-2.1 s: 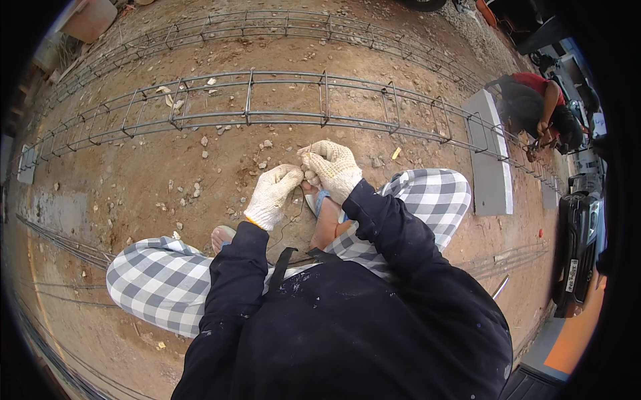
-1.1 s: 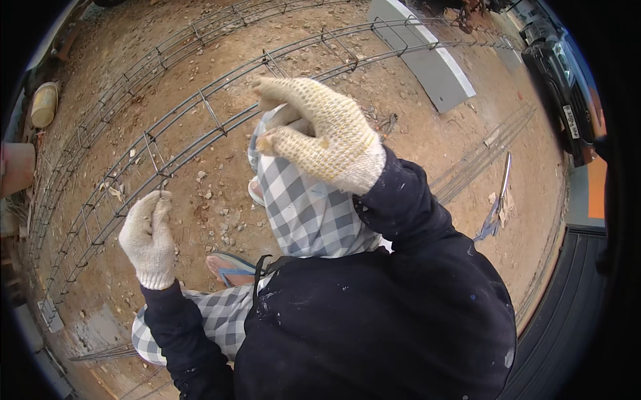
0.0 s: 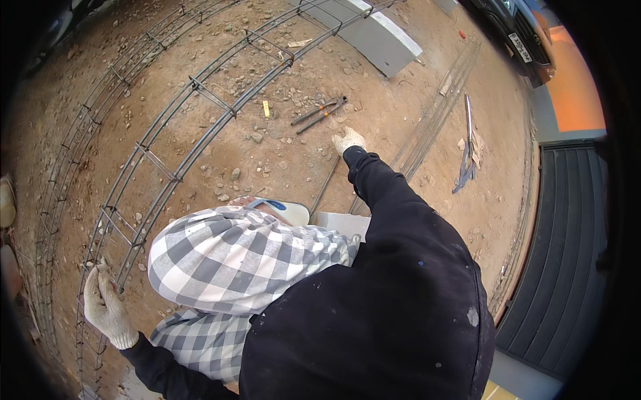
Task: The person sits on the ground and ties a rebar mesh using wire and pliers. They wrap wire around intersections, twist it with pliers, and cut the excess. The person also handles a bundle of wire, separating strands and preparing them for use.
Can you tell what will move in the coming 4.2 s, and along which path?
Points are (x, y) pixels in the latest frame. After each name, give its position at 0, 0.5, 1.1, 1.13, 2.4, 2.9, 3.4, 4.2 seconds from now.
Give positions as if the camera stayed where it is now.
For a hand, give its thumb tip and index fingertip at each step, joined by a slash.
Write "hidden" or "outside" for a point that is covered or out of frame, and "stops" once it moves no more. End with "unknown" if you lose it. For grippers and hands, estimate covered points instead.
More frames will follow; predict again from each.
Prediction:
short piece of tie wire: (98, 262) (94, 244) (120, 245) (121, 239) hidden (194, 207) (254, 132) (255, 115)
small gray concrete block: (342, 225) (342, 225) hidden hidden (411, 163) hidden hidden hidden
left hand: (101, 277)/(98, 267) (95, 257)/(92, 245) (126, 263)/(122, 255) (125, 255)/(121, 246) (144, 175)/(146, 179) (188, 227)/(185, 225) (272, 141)/(254, 155) (265, 128)/(254, 127)
right hand: (330, 136)/(343, 130) (333, 173)/(337, 159) (336, 208)/(344, 205) (338, 209)/(346, 206) (442, 168)/(436, 139) (386, 165)/(379, 149) (344, 122)/(332, 115) (246, 99)/(241, 105)

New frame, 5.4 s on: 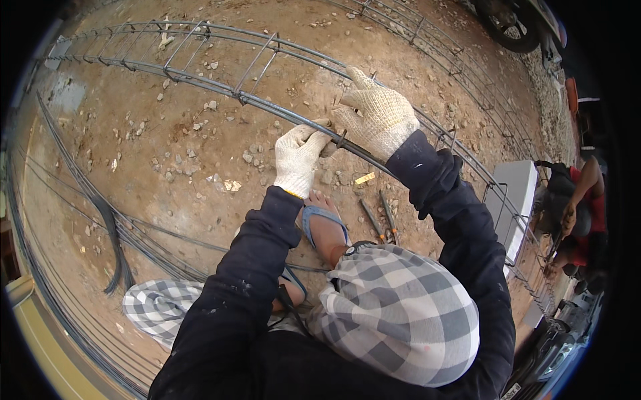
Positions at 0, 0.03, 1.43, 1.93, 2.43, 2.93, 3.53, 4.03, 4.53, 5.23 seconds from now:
short piece of tie wire: (332, 124) (331, 125) (338, 134) (335, 145) (344, 147) (344, 143) (344, 140) (327, 141) (333, 136) (338, 138)
left hand: (324, 132)/(328, 129) (324, 131)/(329, 129) (341, 148)/(338, 143) (335, 151)/(335, 142) (338, 151)/(338, 148) (336, 148)/(334, 151) (342, 148)/(337, 145) (308, 157)/(306, 151) (390, 84)/(404, 88) (344, 169)/(337, 142)
right hand: (343, 112)/(348, 101) (335, 115)/(342, 104) (342, 132)/(344, 119) (346, 189)/(328, 162) (371, 183)/(350, 162) (359, 155)/(351, 148) (364, 138)/(359, 121) (365, 71)/(334, 78) (363, 138)/(337, 124) (373, 143)/(354, 126)

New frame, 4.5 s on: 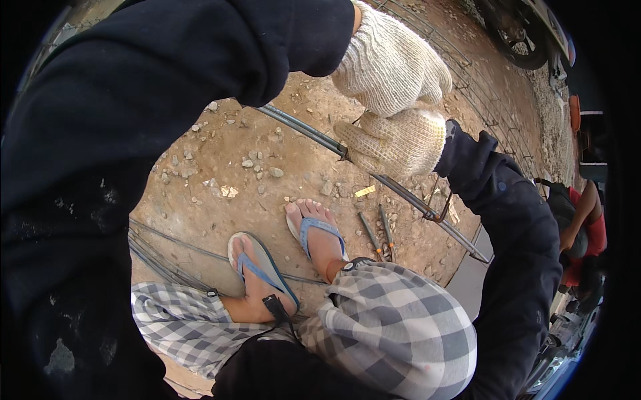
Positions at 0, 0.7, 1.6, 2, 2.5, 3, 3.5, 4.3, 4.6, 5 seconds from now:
short piece of tie wire: (344, 151) (348, 152) (361, 140) (351, 156) stops
pliers with orange and black handles: (382, 238) (382, 238) (382, 238) (382, 238) (382, 238) (382, 238) (373, 210) (383, 197) (393, 152) (386, 143)
left hand: (407, 101)/(420, 105) (352, 185)/(347, 157) (362, 146)/(352, 140) (356, 146)/(355, 140) (369, 136)/(371, 132) (322, 129)/(359, 122) (240, 186)/(242, 177) (364, 191)/(402, 185) (392, 176)/(434, 154) (379, 140)/(414, 115)
right hand: (373, 154)/(347, 138) (383, 160)/(364, 141) (382, 135)/(366, 101) (376, 200)/(374, 180) (291, 161)/(289, 157) (408, 241)/(413, 238) (370, 236)/(380, 227) (448, 183)/(458, 168) (424, 117)/(431, 100) (404, 101)/(407, 79)

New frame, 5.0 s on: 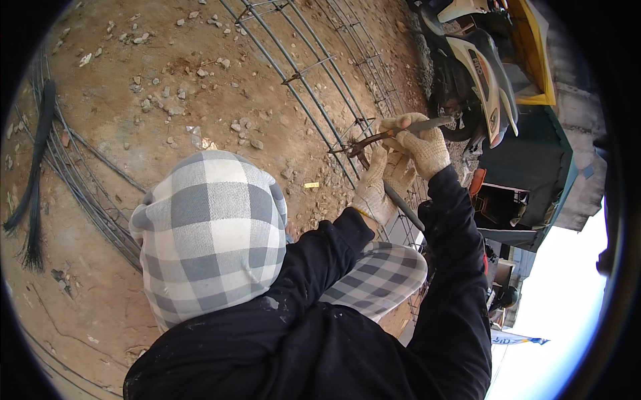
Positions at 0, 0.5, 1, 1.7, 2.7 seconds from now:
pliers with orange and black handles: (375, 151) (378, 150) (372, 146) (389, 144) (376, 176)
left hand: (377, 147)/(393, 142) (375, 132)/(399, 129) (379, 139)/(392, 140) (382, 143)/(391, 143) (374, 164)/(379, 150)
right hand: (398, 134)/(403, 124) (400, 144)/(400, 132) (410, 198)/(397, 148) (417, 144)/(413, 135) (397, 200)/(400, 203)

